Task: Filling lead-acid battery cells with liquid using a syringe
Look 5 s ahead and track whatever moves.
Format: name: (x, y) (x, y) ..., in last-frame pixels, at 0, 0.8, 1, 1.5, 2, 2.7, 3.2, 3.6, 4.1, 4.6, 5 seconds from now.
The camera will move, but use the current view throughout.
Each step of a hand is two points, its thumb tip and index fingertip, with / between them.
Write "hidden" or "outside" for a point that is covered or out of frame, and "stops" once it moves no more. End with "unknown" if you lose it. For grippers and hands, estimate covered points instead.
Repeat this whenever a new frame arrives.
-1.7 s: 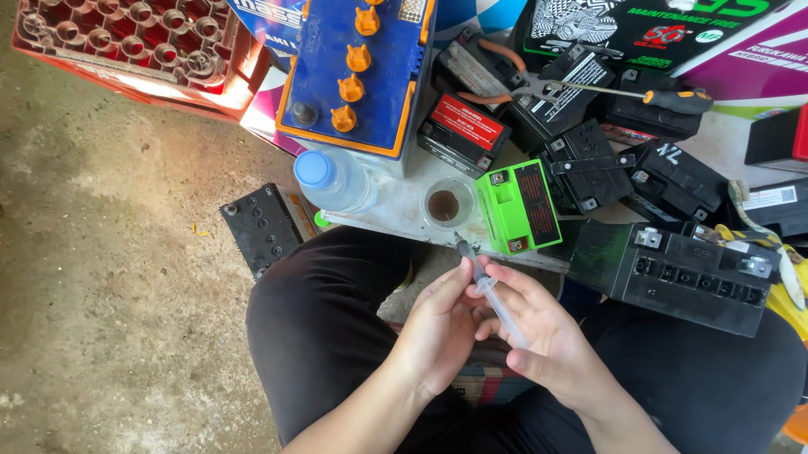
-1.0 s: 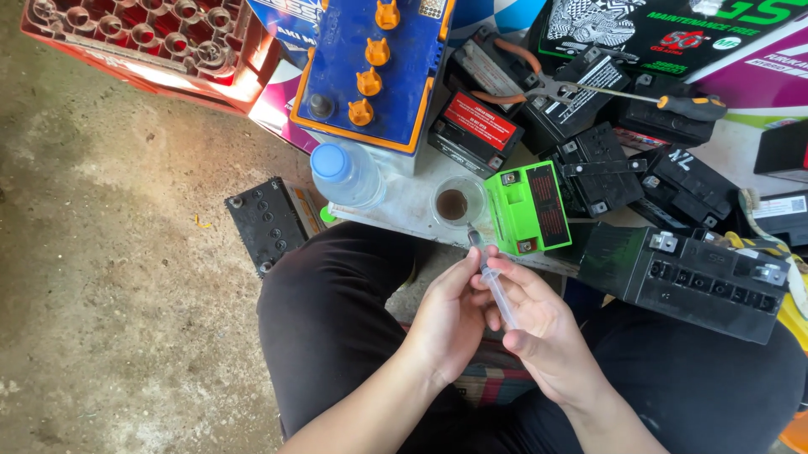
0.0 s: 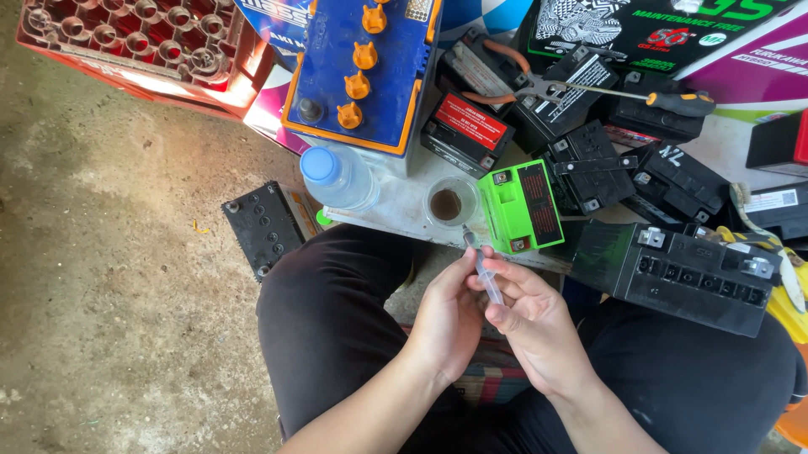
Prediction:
clear plastic syringe with needle: (482, 265) (482, 264) (483, 264) (480, 257) (483, 257) (502, 269) (524, 291) (618, 360) outside outside outside
left hand: (466, 253)/(494, 257) (466, 254)/(495, 256) (466, 255)/(496, 255) (468, 255)/(497, 258) (469, 253)/(497, 253) (470, 279)/(496, 275) (476, 281)/(478, 268) (561, 444)/(570, 427) (731, 338)/(744, 328) (775, 180)/(791, 168) (778, 183)/(796, 172)
right hand: (485, 316)/(482, 265) (485, 309)/(486, 265) (486, 304)/(486, 265) (485, 294)/(489, 267) (481, 293)/(484, 267) (508, 304)/(512, 271) (524, 311)/(519, 282) (644, 402)/(662, 354) outside outside outside

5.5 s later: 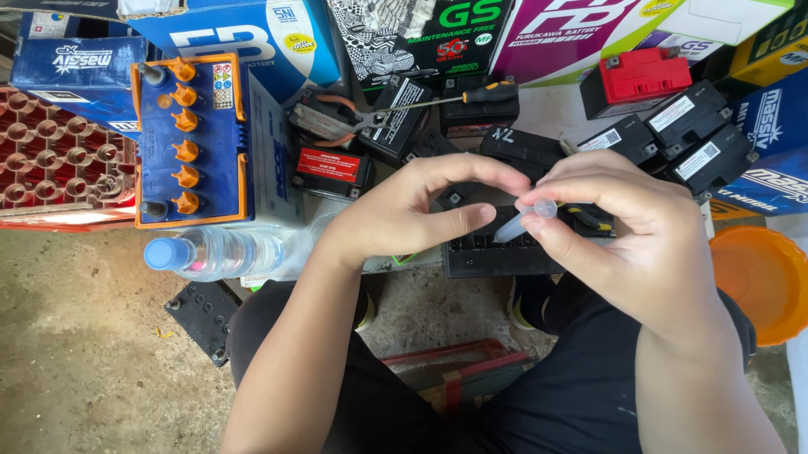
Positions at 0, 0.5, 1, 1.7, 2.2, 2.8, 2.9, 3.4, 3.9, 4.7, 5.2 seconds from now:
clear plastic syringe with needle: (520, 223) (527, 206) (526, 205) (525, 206) (525, 207) (527, 207) (527, 207) (519, 213) stops
left hand: (484, 217)/(518, 186) (517, 235)/(541, 214) (523, 234)/(537, 225) (522, 237)/(536, 222) (519, 236)/(532, 228) (518, 236)/(534, 224) (519, 237)/(534, 224) (516, 242)/(528, 232) (516, 244)/(530, 230) stops
right hand: (529, 229)/(536, 198) (532, 215)/(535, 184) (535, 215)/(537, 188) (531, 205)/(545, 182) (530, 197)/(547, 172) (531, 195)/(549, 166) (529, 197)/(547, 166) (526, 205)/(542, 173) (530, 199)/(547, 167) (532, 193)/(550, 164) (535, 192)/(552, 163)

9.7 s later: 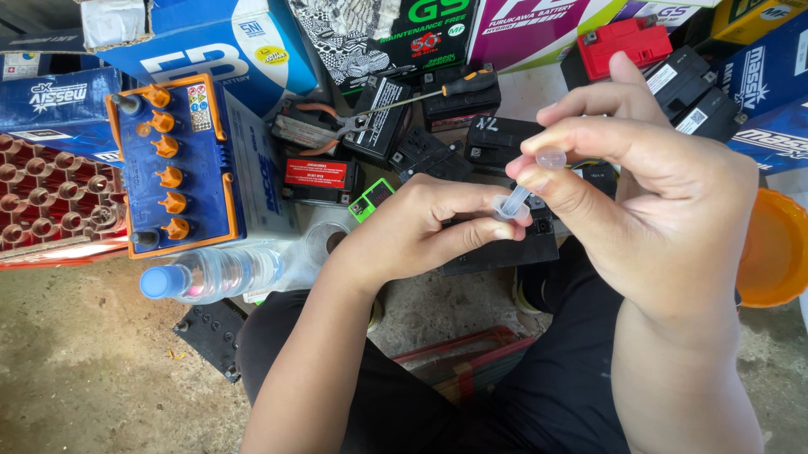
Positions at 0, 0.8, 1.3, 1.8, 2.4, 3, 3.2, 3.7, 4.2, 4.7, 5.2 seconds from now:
right hand: (517, 181)/(539, 152) (513, 191)/(535, 162) (516, 189)/(536, 162) (520, 189)/(536, 162) (517, 197)/(534, 167) (517, 193)/(532, 167) (516, 197)/(534, 168) (519, 194)/(538, 172) (518, 197)/(536, 172) (520, 194)/(538, 170) (538, 200)/(551, 170)

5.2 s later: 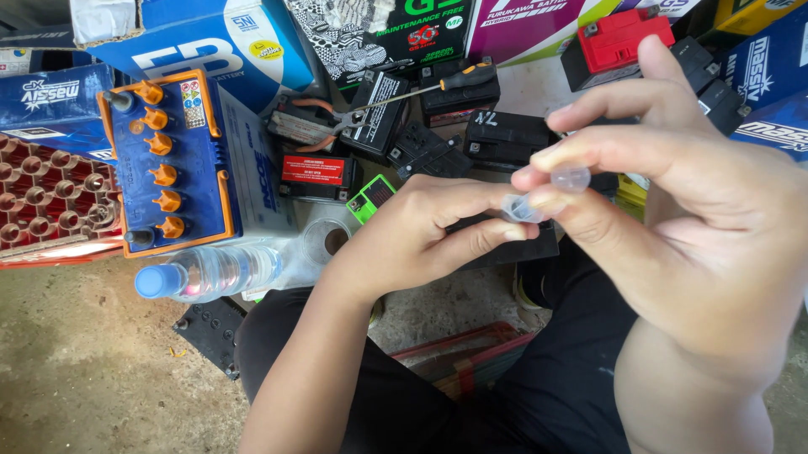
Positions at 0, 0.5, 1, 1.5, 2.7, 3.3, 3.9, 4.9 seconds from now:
clear plastic syringe with needle: (523, 207) (612, 199) (460, 285) (354, 315) (352, 317) (346, 309) (347, 306) (348, 299)
left hand: (513, 237)/(532, 216) (455, 258)/(448, 160) (396, 307)/(451, 271) (334, 310)/(361, 313) (338, 305)/(379, 279) (333, 299)/(376, 278) stops
right hand: (540, 198)/(554, 166) (771, 194)/(731, 156) (546, 310)/(559, 294) (397, 387)/(378, 325) (381, 398)/(352, 314) (376, 378)/(350, 311) (371, 362)/(354, 311) (371, 340)/(361, 306)

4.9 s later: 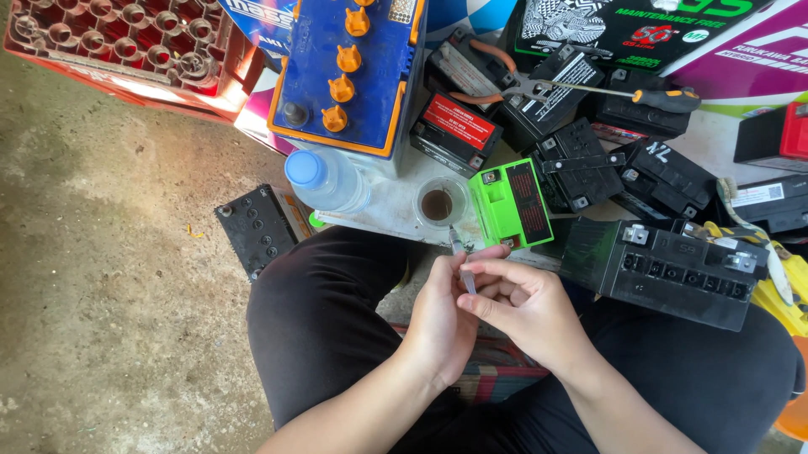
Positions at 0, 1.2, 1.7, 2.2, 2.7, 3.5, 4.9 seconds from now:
clear plastic syringe with needle: (462, 260) (459, 259) (471, 260) outside outside (755, 249) (766, 243)
left hand: (456, 254)/(505, 252) (457, 246)/(492, 232) (469, 247)/(514, 248) outside (716, 115)/(734, 138) (705, 201)/(770, 190) (746, 271)/(784, 251)
right hand: (467, 309)/(464, 272) (463, 290)/(460, 261) (475, 295)/(478, 262) outside outside (767, 253)/outside (758, 241)/(794, 224)

